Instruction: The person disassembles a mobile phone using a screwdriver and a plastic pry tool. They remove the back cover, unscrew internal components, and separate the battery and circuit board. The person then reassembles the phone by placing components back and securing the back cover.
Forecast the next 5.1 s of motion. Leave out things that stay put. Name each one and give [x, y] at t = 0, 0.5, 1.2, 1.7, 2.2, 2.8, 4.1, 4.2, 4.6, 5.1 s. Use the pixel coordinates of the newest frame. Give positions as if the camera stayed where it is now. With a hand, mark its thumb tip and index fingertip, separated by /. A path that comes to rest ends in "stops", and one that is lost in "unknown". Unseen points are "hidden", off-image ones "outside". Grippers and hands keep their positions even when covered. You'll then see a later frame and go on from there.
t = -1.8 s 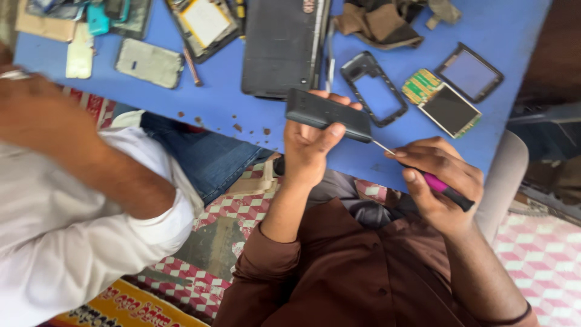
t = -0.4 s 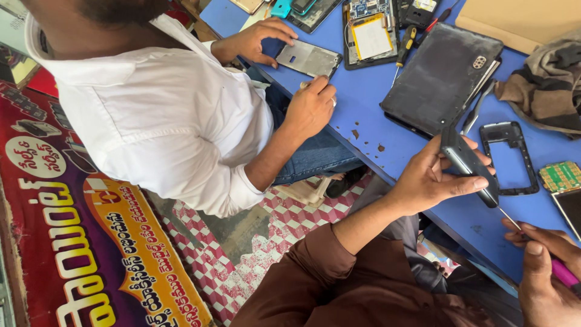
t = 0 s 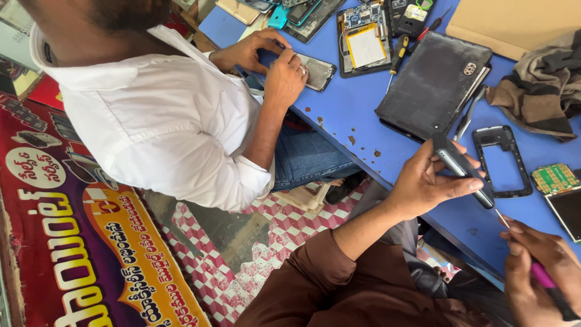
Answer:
black mobile phone: [463, 171] [464, 175] [467, 177] [464, 177] [467, 177] [468, 177] [465, 183] [464, 182] [470, 186] [474, 193]
black phone back cover: [466, 169] [467, 173] [469, 174] [467, 175] [470, 175] [471, 174] [466, 181] [466, 180] [471, 184] [476, 191]
pink and black screwdriver: [537, 270] [529, 271] [532, 278] [505, 269] [510, 273] [494, 267] [533, 273] [533, 271] [538, 280] [532, 284]
left hand: [470, 184]/[458, 161] [477, 195]/[463, 163] [474, 196]/[463, 167] [477, 194]/[459, 169] [475, 193]/[464, 165] [473, 194]/[466, 163] [467, 199]/[470, 164] [465, 198]/[470, 163] [466, 202]/[475, 166] [470, 208]/[482, 178]
right hand: [509, 241]/[513, 229] [505, 237]/[504, 229] [504, 240]/[506, 227] [491, 239]/[494, 225] [491, 240]/[488, 229] [490, 242]/[475, 222] [503, 248]/[509, 225] [506, 253]/[514, 231] [501, 249]/[508, 236] [512, 244]/[517, 235]

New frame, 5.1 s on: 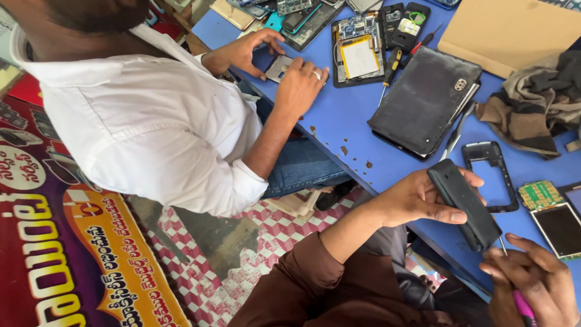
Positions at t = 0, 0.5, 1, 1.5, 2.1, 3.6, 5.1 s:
black mobile phone: [464, 205] [462, 195] [459, 191] [461, 191] [460, 193] [460, 188] [479, 214]
black phone back cover: [466, 203] [464, 193] [462, 189] [463, 188] [462, 190] [461, 187] [482, 212]
pink and black screwdriver: [519, 297] [533, 282] [550, 276] [520, 269] [528, 282] [529, 286] [525, 275]
left hand: [459, 220]/[471, 190] [461, 210]/[467, 181] [461, 204]/[461, 177] [465, 206]/[463, 176] [460, 206]/[461, 177] [461, 205]/[460, 170] [477, 240]/[484, 196]
right hand: [500, 256]/[505, 248] [549, 264]/[523, 243] [539, 269]/[534, 255] [524, 279]/[510, 249] [517, 282]/[510, 257] [509, 268]/[512, 255] [488, 246]/[510, 238]

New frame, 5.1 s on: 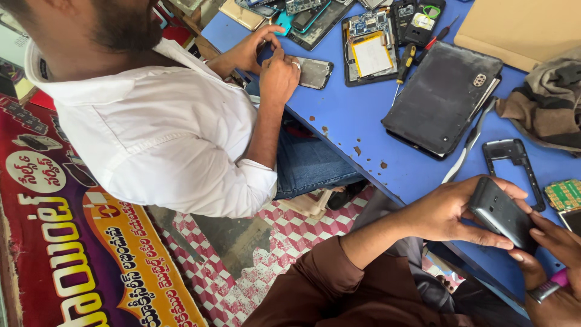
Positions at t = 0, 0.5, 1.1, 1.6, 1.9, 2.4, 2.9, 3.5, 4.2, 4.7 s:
black mobile phone: [504, 216] [503, 219] [501, 207] [499, 210] [500, 211] [506, 209] [508, 203] [506, 207] [485, 188] [494, 181]
black phone back cover: [507, 214] [506, 217] [504, 206] [501, 210] [501, 210] [507, 207] [509, 201] [508, 207] [486, 186] [494, 181]
pink and black screwdriver: [556, 282] [559, 286] outside [553, 292] [543, 291] [523, 293] [501, 276] [512, 267] [567, 290] [580, 292]
left hand: [502, 246]/[510, 199] [507, 251]/[516, 201] [518, 234]/[511, 190] [517, 235]/[514, 190] [518, 240]/[515, 196] [508, 235]/[508, 192] [509, 235]/[506, 192] [518, 244]/[507, 195] [493, 209]/[470, 145] [485, 188]/[498, 150]
right hand: [514, 250]/[538, 241] [511, 255]/[534, 249] outside/[564, 264] [531, 278]/[536, 261] [517, 278]/[529, 263] [509, 271]/[518, 253] [488, 272]/[494, 254] [486, 266]/[493, 251] [547, 281]/[546, 262] [563, 281]/[566, 263]

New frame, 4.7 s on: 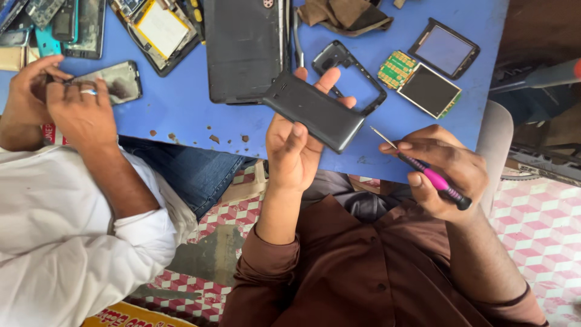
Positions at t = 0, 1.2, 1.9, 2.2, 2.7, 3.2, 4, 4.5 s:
black mobile phone: [314, 111] [343, 124] [352, 128] [352, 124] [345, 127] [351, 123] [354, 128] [353, 130]
black phone back cover: [314, 111] [343, 124] [352, 128] [352, 124] [347, 125] [356, 119] [359, 124] [357, 127]
pink and black screwdriver: [425, 171] [428, 167] [445, 158] [440, 159] [416, 141] stops
left hand: [301, 129]/[307, 73] [310, 115]/[355, 109] [324, 114]/[364, 112] [324, 112]/[362, 108] [346, 141]/[341, 90] [360, 142]/[343, 91] [362, 142]/[343, 97] [366, 154]/[347, 100]
right hand: [409, 169]/[408, 149] [412, 167]/[406, 144] [435, 154]/[416, 139] [424, 152]/[412, 141] [368, 164]/[387, 124] [368, 150]/[386, 128] [372, 152]/[392, 132] [366, 161]/[385, 133]

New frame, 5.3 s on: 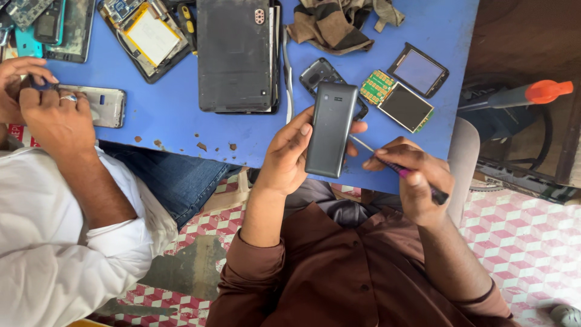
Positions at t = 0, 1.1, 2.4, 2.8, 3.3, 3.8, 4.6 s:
black phone back cover: [330, 130] [326, 136] [324, 134] [320, 134] [321, 134] [327, 130] [345, 133]
pink and black screwdriver: [402, 171] [395, 176] [374, 186] [373, 186] [385, 181] [412, 161] [394, 135]
left hand: [305, 124]/[338, 104] [304, 117]/[341, 114] [294, 114]/[338, 110] [289, 112]/[335, 112] [293, 115]/[337, 110] [308, 133]/[333, 109] [360, 162]/[326, 90]
right hand: [420, 180]/[384, 156] [389, 175]/[380, 161] [357, 187]/[359, 169] [359, 186]/[357, 170] [373, 182]/[373, 167] [403, 171]/[406, 144] [353, 157]/[367, 132]

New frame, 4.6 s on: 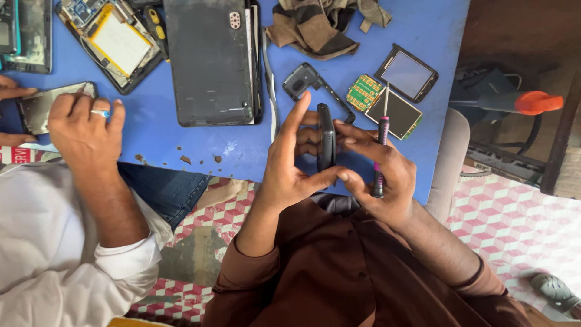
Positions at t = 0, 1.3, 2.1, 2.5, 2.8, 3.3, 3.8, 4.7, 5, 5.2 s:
black mobile phone: [325, 144] [313, 136] [311, 135] [301, 136] [299, 136] [279, 132] [279, 137] [302, 135] [310, 134] [314, 134]
black phone back cover: [330, 143] [319, 130] [318, 125] [314, 128] [320, 129] [338, 90] [302, 82] stops
pink and black screwdriver: [381, 145] [361, 180] [360, 184] [376, 139] [378, 145] [417, 84] [388, 84] [375, 129] [369, 129] [367, 127]
left hand: [347, 174]/[308, 98] [343, 147]/[298, 103] [333, 142]/[290, 96] [326, 148]/[282, 103] [323, 148]/[280, 103] [271, 134]/[256, 98] [263, 135]/[259, 96] [301, 143]/[291, 93] [311, 142]/[298, 97] [313, 144]/[297, 97]
right hand: [339, 169]/[353, 143] [361, 190]/[348, 168] [351, 189]/[346, 170] [334, 170]/[352, 140] [346, 150]/[356, 142] [380, 97]/[388, 90] [361, 96]/[361, 87] [345, 143]/[338, 134] [352, 139]/[336, 131] [352, 139]/[335, 129]

